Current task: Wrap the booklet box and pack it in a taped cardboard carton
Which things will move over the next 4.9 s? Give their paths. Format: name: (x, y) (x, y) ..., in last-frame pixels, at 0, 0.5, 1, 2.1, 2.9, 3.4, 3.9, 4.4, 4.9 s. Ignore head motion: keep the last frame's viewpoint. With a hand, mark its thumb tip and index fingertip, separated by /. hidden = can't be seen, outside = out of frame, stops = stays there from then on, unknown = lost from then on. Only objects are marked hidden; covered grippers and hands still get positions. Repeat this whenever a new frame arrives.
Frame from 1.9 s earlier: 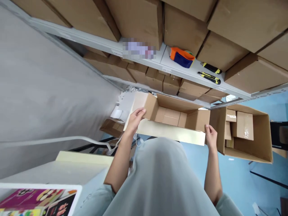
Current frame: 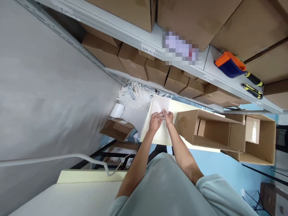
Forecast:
long brown cardboard carton: (211, 130) (211, 130) (211, 130) (211, 130) (219, 138) (220, 135) (220, 135) (217, 134) (211, 130)
white wrapped booklet box: (160, 107) (161, 107) (246, 136) (205, 135) (222, 138) (222, 138) (222, 138) hidden hidden
left hand: (161, 119)/(164, 117) (157, 118)/(160, 114) (253, 155)/(264, 135) (205, 140)/(207, 135) (203, 144)/(201, 133) (208, 136)/(199, 132) (209, 130)/(199, 121) (201, 126)/(197, 122) (192, 124)/(193, 117)

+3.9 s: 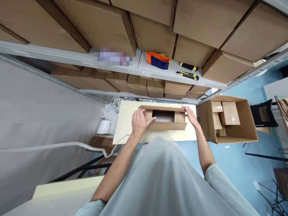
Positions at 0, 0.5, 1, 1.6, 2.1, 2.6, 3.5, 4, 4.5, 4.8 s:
orange and blue tape dispenser: (158, 60) (158, 60) (158, 60) (158, 60) (158, 60) (152, 58) (158, 109) (158, 128) (157, 132) (160, 134)
left hand: (154, 116)/(147, 111) (152, 115)/(149, 114) (149, 117)/(149, 111) (148, 116)/(150, 111) (150, 90)/(152, 88) (145, 85)/(151, 83) (149, 124)/(148, 122) (125, 142)/(126, 128) (133, 141)/(135, 141) (125, 132)/(130, 134)
right hand: (184, 108)/(181, 110) (180, 118)/(182, 117) (179, 117)/(180, 116) (179, 118)/(180, 115) (169, 89)/(171, 87) (156, 66)/(156, 61) (147, 124)/(149, 116) (157, 141)/(159, 141) (161, 141)/(162, 140) (161, 144)/(166, 141)

